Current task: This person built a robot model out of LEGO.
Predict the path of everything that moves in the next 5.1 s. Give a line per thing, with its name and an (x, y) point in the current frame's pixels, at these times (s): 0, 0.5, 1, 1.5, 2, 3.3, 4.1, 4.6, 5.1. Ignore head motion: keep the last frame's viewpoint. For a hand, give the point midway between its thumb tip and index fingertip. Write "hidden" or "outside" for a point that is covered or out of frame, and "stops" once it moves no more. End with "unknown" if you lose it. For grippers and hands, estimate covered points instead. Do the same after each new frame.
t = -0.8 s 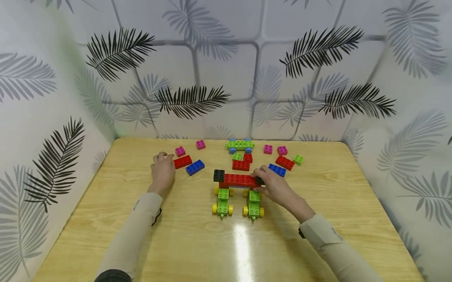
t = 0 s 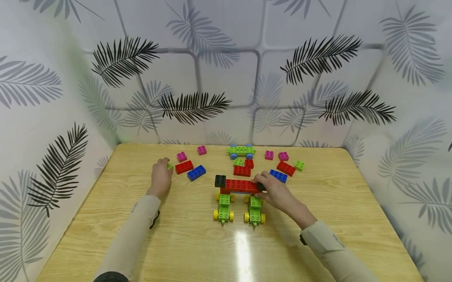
small green square brick: (169, 166) (198, 152) (234, 178) (236, 182) stops
left hand: (177, 162) (205, 151) (239, 175) (240, 179) stops

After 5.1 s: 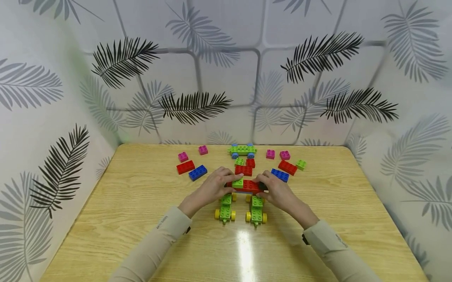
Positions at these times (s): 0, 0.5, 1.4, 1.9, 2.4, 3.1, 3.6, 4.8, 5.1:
small green square brick: (302, 164) (302, 164) (302, 164) (301, 163) (302, 165) (289, 162) (261, 168) (248, 181) (248, 181)
right hand: (254, 186) (254, 186) (287, 157) (293, 159) (294, 163) (285, 161) (260, 168) (247, 180) (247, 180)

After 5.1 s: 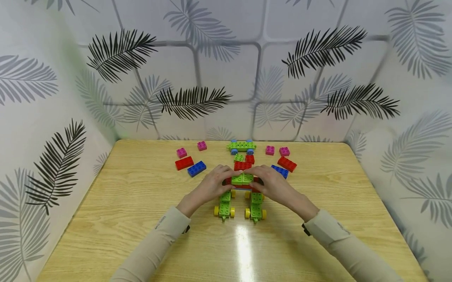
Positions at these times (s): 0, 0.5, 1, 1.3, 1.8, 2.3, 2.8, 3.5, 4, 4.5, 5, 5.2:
right hand: (246, 177) (247, 178) (247, 180) (247, 181) (246, 181) (247, 181) (247, 181) (247, 181) (246, 180) (254, 167) (280, 162) (281, 165)

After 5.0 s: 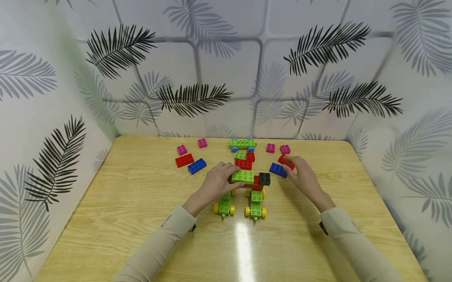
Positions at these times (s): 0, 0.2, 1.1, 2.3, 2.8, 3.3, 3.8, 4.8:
blue rectangular brick: (278, 170) (278, 170) (278, 170) (277, 172) (274, 160) (249, 173) (243, 174) (242, 175)
right hand: (280, 160) (281, 163) (277, 169) (276, 172) (273, 160) (250, 171) (243, 173) (243, 173)

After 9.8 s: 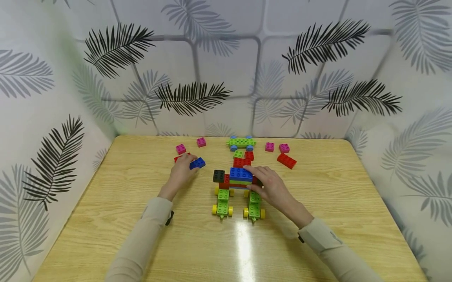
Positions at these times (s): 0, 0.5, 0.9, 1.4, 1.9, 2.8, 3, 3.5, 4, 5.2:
blue rectangular brick: (197, 164) (198, 164) (198, 164) (198, 164) (198, 165) (198, 164) (201, 163) (208, 158) (224, 158) (243, 170)
left hand: (202, 161) (202, 162) (201, 162) (201, 163) (201, 163) (202, 163) (204, 162) (211, 157) (226, 158) (241, 169)

